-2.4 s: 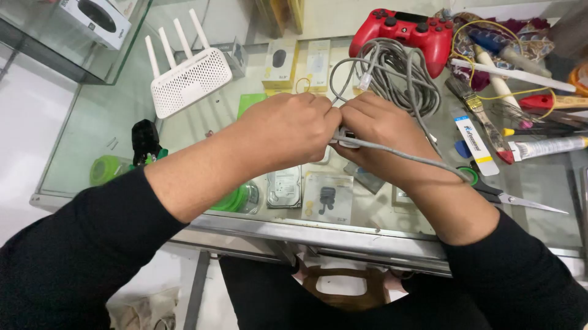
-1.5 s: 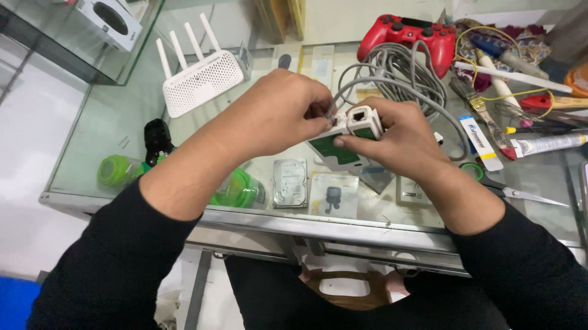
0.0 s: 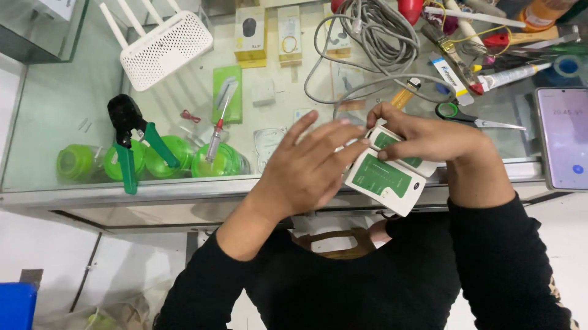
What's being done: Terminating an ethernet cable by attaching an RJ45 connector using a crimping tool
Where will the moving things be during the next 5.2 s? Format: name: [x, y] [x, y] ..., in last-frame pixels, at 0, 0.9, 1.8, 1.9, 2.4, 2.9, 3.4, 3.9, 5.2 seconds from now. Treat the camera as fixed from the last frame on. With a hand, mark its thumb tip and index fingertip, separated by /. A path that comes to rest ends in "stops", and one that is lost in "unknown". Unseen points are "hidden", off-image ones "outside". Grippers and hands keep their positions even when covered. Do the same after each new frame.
white and green cable tester: [393, 171] [452, 167] [426, 152] [424, 155] [461, 135] [401, 144] [358, 131] [352, 125] [352, 125]
grey ethernet cable: [372, 44] [379, 58] [368, 58] [368, 57] [370, 41] [356, 44] [358, 36] [366, 12] outside
left hand: [343, 165]/[369, 139] [409, 177]/[402, 169] [376, 162]/[361, 169] [375, 164]/[353, 170] [329, 145]/[309, 163] [322, 124]/[338, 101] [343, 98]/[342, 99] [349, 32]/[357, 21] [356, 37]/[361, 39]
right hand: [378, 154]/[366, 129] [470, 179]/[483, 139] [431, 165]/[434, 120] [426, 164]/[426, 133] [469, 141]/[463, 119] [419, 152]/[429, 123] [368, 133]/[376, 103] [357, 66]/[376, 18] [379, 70]/[399, 46]

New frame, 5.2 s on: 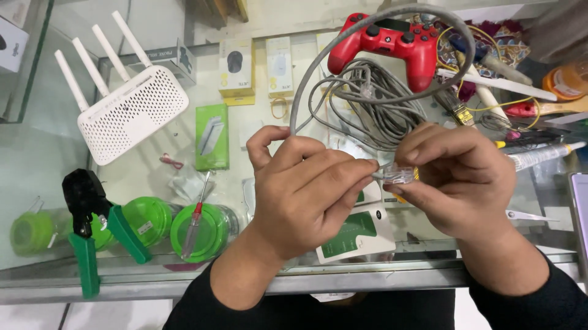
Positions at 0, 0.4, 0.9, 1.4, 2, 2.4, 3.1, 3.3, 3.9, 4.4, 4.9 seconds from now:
left hand: [369, 173]/[374, 167] [367, 169]/[367, 165] [356, 166]/[364, 164] [366, 166]/[361, 163] [358, 175]/[361, 176] [349, 176]/[343, 185] [354, 173]/[360, 186] [355, 178]/[359, 186] [363, 178]/[361, 173] [357, 168]/[364, 161] [350, 161]/[354, 160]
right hand: [394, 187]/[420, 160] [391, 184]/[421, 169] [386, 179]/[410, 162] [384, 179]/[392, 151] [389, 180]/[389, 163] [385, 180]/[387, 170] [380, 171]/[381, 155] [380, 181]/[381, 162] [383, 183]/[384, 161] [377, 175]/[387, 151] [371, 166]/[375, 155]

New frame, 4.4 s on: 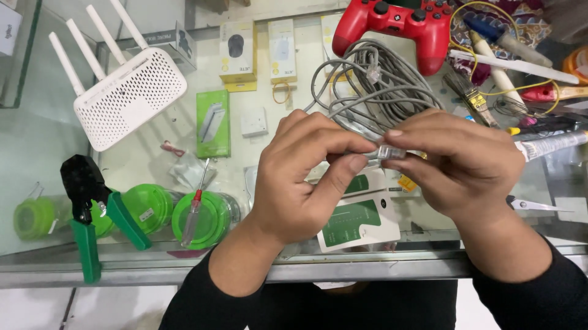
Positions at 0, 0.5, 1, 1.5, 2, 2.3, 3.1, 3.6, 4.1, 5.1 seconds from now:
grey ethernet cable: [379, 84] [379, 82] [379, 83] [377, 84] [380, 84] [381, 83] [379, 82] [377, 84] [383, 88] [389, 98]
left hand: [361, 156]/[369, 148] [353, 148]/[358, 148] [350, 153]/[351, 158] [353, 147]/[357, 141] [357, 147]/[360, 149] [358, 153]/[360, 162] [354, 149]/[357, 166] [354, 150]/[359, 165] [366, 152]/[376, 166] [349, 150]/[350, 99]
right hand: [382, 163]/[394, 137] [376, 153]/[381, 142] [366, 163]/[376, 165] [380, 145]/[378, 127] [379, 148]/[380, 137] [376, 155]/[375, 141] [375, 164]/[382, 141] [372, 163]/[379, 140] [372, 178]/[384, 157] [424, 135]/[436, 118]

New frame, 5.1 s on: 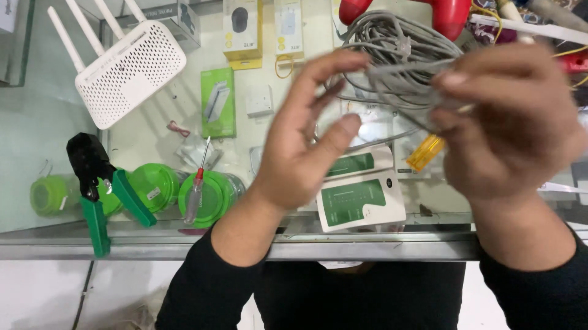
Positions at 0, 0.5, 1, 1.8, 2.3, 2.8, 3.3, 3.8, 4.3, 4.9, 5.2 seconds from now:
grey ethernet cable: [401, 62] [424, 73] [442, 82] [435, 58] [432, 54] [438, 52] [434, 50] [435, 51] [433, 50] [433, 49] [432, 45]
left hand: [354, 121]/[357, 63] [324, 86]/[340, 72] [416, 50]/[431, 38] [404, 119]/[431, 89] [400, 107]/[430, 76] [403, 106]/[427, 79] [398, 105]/[425, 80] [397, 105]/[426, 77] [397, 108]/[424, 83] [401, 110]/[423, 82] [399, 109]/[415, 76]

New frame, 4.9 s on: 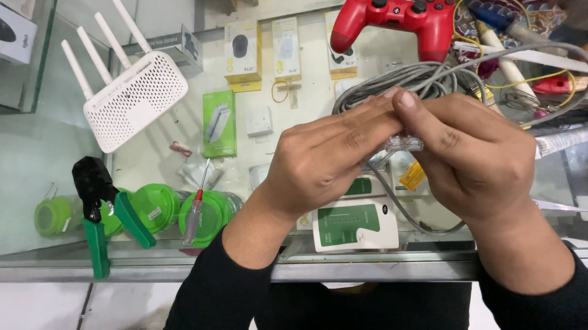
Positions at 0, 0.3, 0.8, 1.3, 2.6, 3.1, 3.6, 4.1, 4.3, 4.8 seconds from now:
grey ethernet cable: [410, 82] [409, 78] [402, 87] [403, 87] [394, 91] stops
left hand: [384, 138]/[401, 113] [383, 136]/[395, 107] [380, 124]/[388, 109] [379, 119]/[389, 125] [375, 121]/[377, 151] [375, 121]/[378, 152] [378, 122]/[382, 147] stops
right hand: [410, 124]/[401, 98] [408, 124]/[405, 88] [393, 123]/[387, 94] [394, 118]/[392, 119] [399, 124]/[392, 124] [395, 126]/[388, 138] [397, 123]/[389, 124] stops

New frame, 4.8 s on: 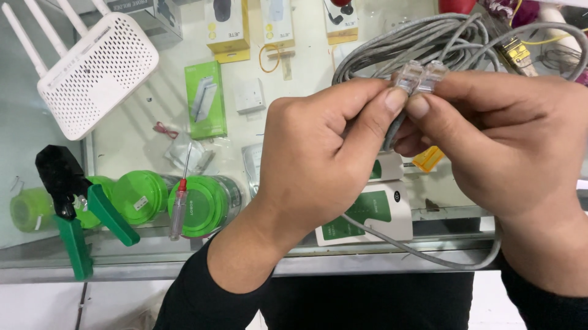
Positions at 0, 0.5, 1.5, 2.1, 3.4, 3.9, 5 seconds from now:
grey ethernet cable: [419, 48] [419, 45] [408, 118] [403, 112] [411, 104] [437, 106] [468, 134]
black crimping tool with green handles: [74, 200] [74, 200] [74, 200] [74, 200] [273, 128] [331, 83] [385, 100]
left hand: [395, 95]/[393, 127] [389, 101]/[412, 67] [301, 160]/[307, 143] [143, 199]/[107, 178] [310, 255]/[326, 91] [316, 213]/[380, 76] [362, 205]/[331, 44]
right hand: [412, 95]/[402, 98] [414, 90]/[408, 61] [379, 133]/[422, 11] [354, 152]/[345, 143] [495, 52]/[457, 51] [538, 56]/[499, 51] outside/[519, 91]

